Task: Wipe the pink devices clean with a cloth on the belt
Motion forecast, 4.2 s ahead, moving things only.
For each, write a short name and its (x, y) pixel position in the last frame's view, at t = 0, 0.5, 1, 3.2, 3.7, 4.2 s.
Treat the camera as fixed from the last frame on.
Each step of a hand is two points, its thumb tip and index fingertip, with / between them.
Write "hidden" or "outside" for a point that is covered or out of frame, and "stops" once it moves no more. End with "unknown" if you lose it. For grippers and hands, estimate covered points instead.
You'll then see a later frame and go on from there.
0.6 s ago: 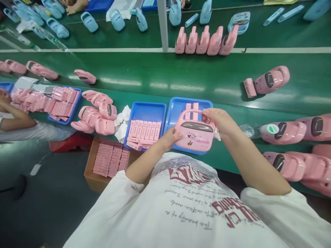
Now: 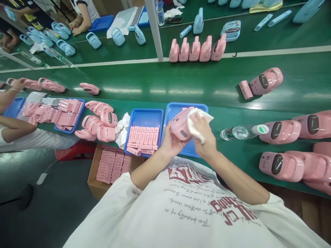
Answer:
pink handled speaker: (183, 124) (171, 128) (167, 90) (184, 81) stops
pink handled speaker: (106, 134) (106, 134) (106, 134) (171, 129) (173, 131) (175, 130)
white wiping cloth: (198, 123) (199, 122) hidden (273, 122) (289, 124) (308, 127)
clear plastic bottle: (242, 132) (242, 132) (242, 132) (242, 132) (247, 134) (252, 136)
small pink box: (191, 116) (191, 116) hidden (198, 82) stops
left hand: (171, 121)/(185, 120) (170, 131)/(170, 127) (173, 97)/(168, 93) (167, 120)/(178, 121) (166, 119)/(182, 123) (167, 117)/(179, 118)
right hand: (193, 137)/(192, 119) (197, 120)/(199, 118) unknown

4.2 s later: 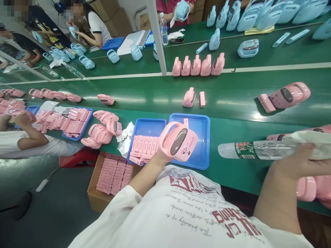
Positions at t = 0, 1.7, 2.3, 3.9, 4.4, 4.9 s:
pink handled speaker: (178, 141) hidden (201, 151) (189, 128) (194, 126) (195, 132)
white wiping cloth: (313, 143) (188, 147) (219, 124) hidden (197, 137) (223, 128)
right hand: (294, 145)/(308, 138) (197, 154)/(188, 142) (212, 136)/(210, 131) unknown

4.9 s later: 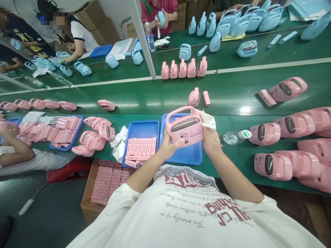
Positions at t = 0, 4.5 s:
pink handled speaker: (185, 127) (238, 124)
left hand: (185, 140)/(178, 123) (234, 168)/(236, 167)
right hand: (203, 126)/(195, 115) (214, 161)/(215, 159)

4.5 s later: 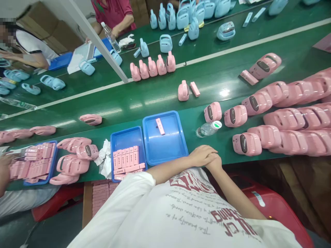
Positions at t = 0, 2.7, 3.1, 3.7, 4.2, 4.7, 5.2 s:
white wiping cloth: hidden hidden (248, 120) (217, 110) (158, 132) (189, 116) (164, 130)
clear plastic bottle: (208, 129) hidden (215, 134) (192, 148) stops
small pink box: hidden (157, 147) (160, 144) (165, 142) (163, 147) (159, 138) (165, 143)
left hand: (215, 157)/(217, 155) (142, 135)/(165, 136) (155, 141)/(164, 139) (147, 132)/(169, 134) (138, 131)/(162, 123) (153, 130)/(163, 133) unknown

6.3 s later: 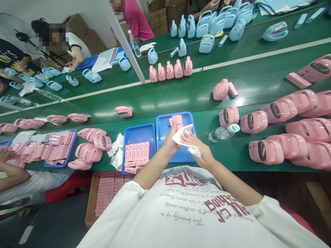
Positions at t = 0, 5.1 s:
pink handled speaker: (124, 112) (171, 111)
white wiping cloth: (185, 138) (185, 115)
left hand: (173, 120)/(186, 127) (183, 132)/(166, 116)
right hand: (190, 145)/(183, 137) (179, 134)/(175, 114)

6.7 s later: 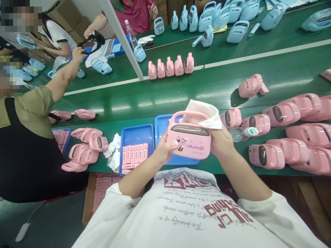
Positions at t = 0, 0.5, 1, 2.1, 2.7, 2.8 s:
pink handled speaker: (189, 136) (185, 127) (191, 125) (185, 119) (187, 119) (184, 108)
white wiping cloth: (205, 114) (210, 146) (209, 109) (218, 119) (199, 122) (195, 114)
left hand: (179, 143)/(183, 127) (168, 127)/(179, 123) (178, 118)/(190, 122) (190, 135)/(179, 114) (182, 139)/(174, 123) (180, 134)/(170, 123)
right hand: (204, 121)/(195, 110) (215, 148)/(209, 127) (201, 110)/(195, 110) (219, 114)/(214, 112) (195, 117)/(196, 115) (192, 109)/(193, 108)

